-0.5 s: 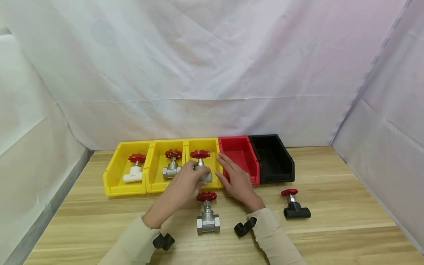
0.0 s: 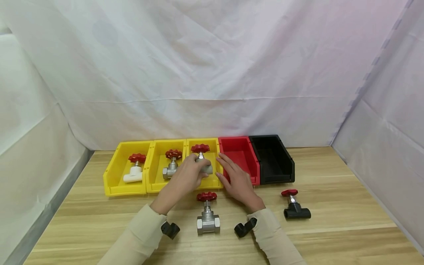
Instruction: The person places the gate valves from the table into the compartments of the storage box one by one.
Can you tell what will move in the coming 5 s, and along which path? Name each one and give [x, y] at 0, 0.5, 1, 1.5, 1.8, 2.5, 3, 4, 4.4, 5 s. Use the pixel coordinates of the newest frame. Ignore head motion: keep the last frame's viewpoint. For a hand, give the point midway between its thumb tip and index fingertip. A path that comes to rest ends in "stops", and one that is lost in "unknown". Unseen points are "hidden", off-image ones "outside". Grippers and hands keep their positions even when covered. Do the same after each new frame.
left hand: [210, 171] [210, 170] [210, 173] [211, 174] [212, 173] [212, 173] [212, 172] [213, 171] [208, 170] [192, 170]

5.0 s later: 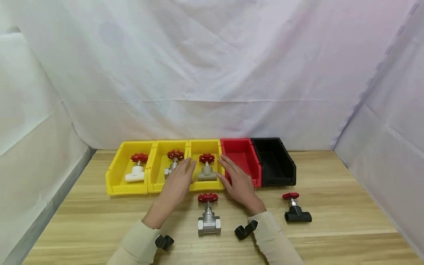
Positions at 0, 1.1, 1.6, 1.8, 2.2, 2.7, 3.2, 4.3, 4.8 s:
right hand: [218, 170] [219, 176] [218, 189] [216, 200] [210, 215] [204, 221] [199, 226] [197, 229] [197, 229]

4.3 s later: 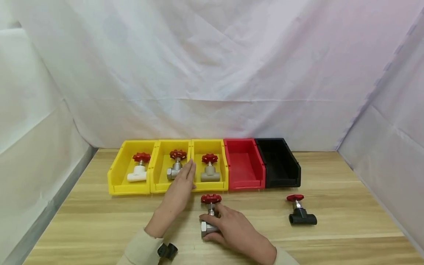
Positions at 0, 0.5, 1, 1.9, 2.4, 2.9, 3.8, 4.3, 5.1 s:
steel valve with red handwheel: [211, 217] [212, 218] [212, 218] [211, 219] [211, 216] [212, 215] [218, 201] [223, 194] [238, 170]
right hand: [200, 231] [201, 231] [201, 231] [200, 233] [202, 231] [203, 228] [210, 215] [215, 208] [233, 182]

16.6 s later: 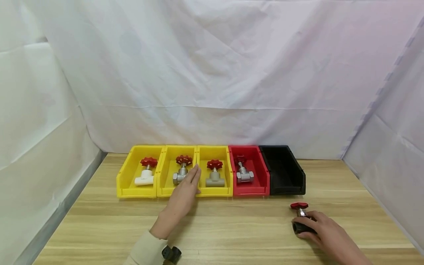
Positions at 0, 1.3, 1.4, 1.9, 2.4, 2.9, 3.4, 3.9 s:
black valve with red handle: [303, 219] [300, 207] [300, 204] [300, 189] [295, 180] [291, 173] [285, 171] [280, 171]
right hand: [297, 231] [295, 220] [296, 216] [297, 199] [292, 190] [287, 184] [281, 181] [278, 181]

